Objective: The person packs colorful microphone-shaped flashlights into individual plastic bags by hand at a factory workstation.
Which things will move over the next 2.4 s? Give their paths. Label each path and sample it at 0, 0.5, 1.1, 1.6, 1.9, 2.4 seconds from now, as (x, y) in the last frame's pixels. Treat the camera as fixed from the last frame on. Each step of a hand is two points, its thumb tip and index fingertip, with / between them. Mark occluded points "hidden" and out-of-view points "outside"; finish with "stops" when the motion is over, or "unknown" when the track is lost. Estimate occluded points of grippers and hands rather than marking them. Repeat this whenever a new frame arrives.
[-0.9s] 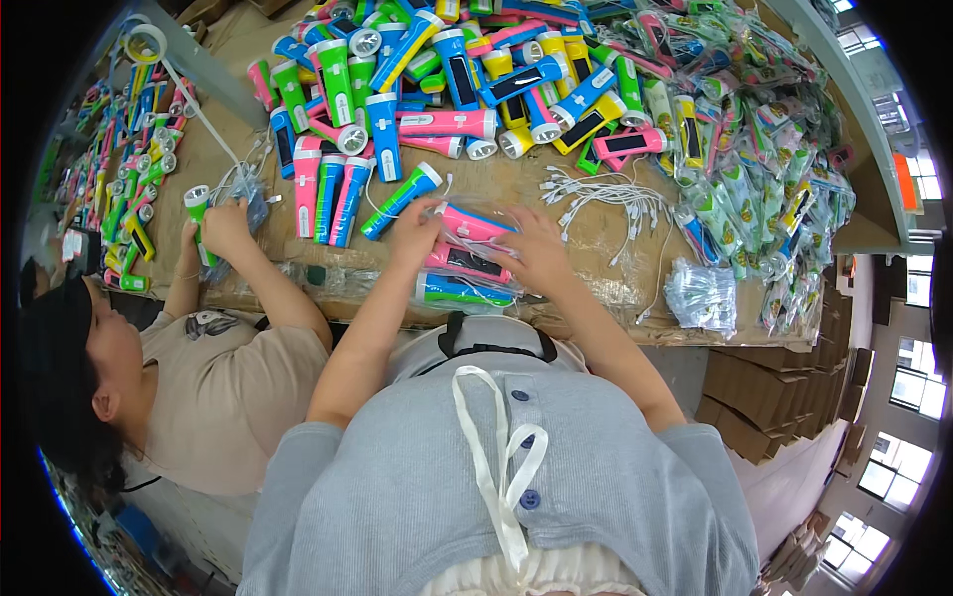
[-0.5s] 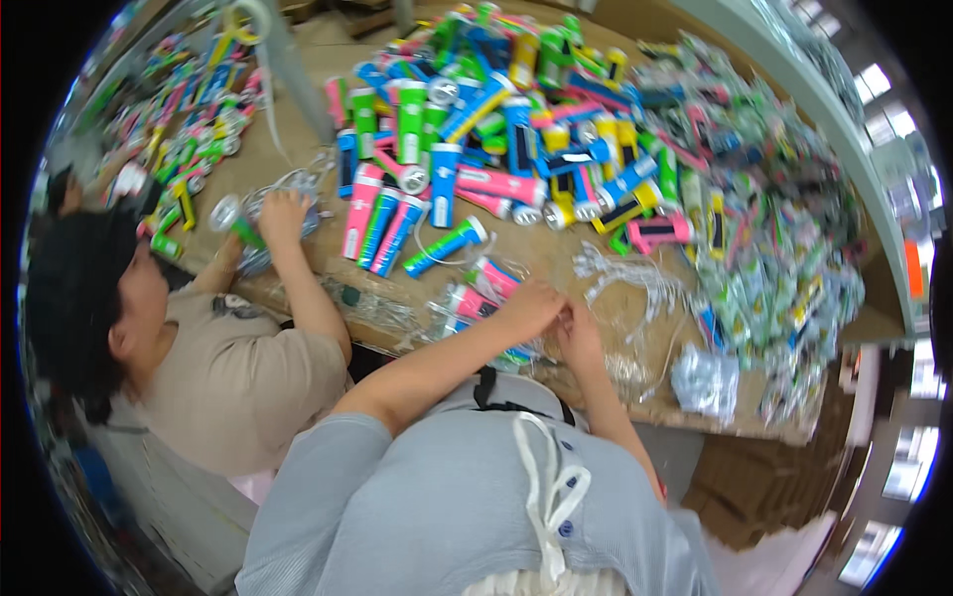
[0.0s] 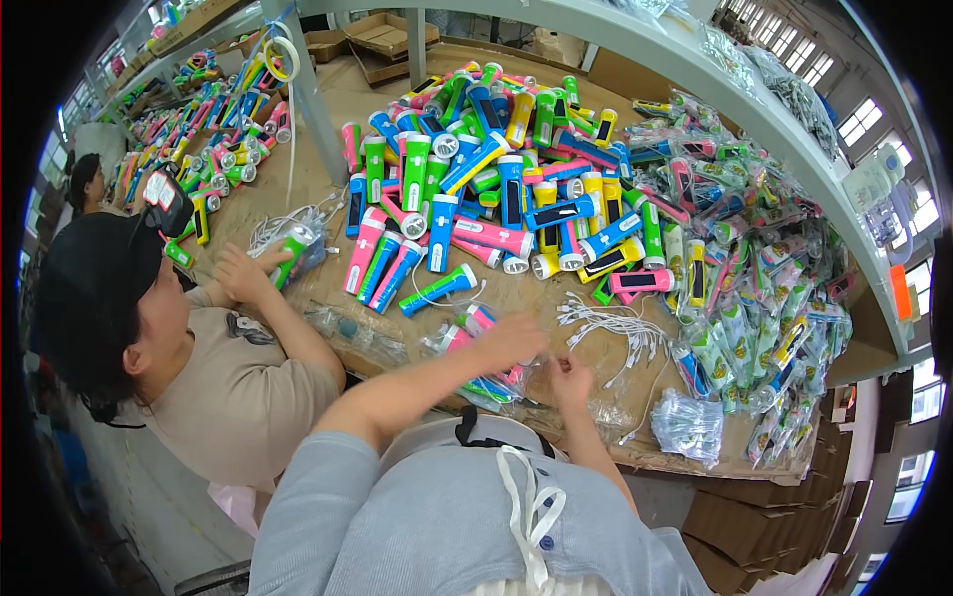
bunch of bagged pink and blue flashlights: (482, 362) (482, 362) (474, 343) (576, 366) (748, 432) (857, 321)
left hand: (528, 347)/(532, 344) (429, 375)/(428, 381) (462, 348)/(468, 346) (541, 386)/(537, 355) (696, 444)/(704, 390) (803, 363)/(808, 337)
right hand: (552, 359)/(557, 357) (505, 339)/(518, 312) (479, 366)/(496, 327) (552, 389)/(580, 368) (679, 448)/(715, 462) (840, 329)/(854, 331)

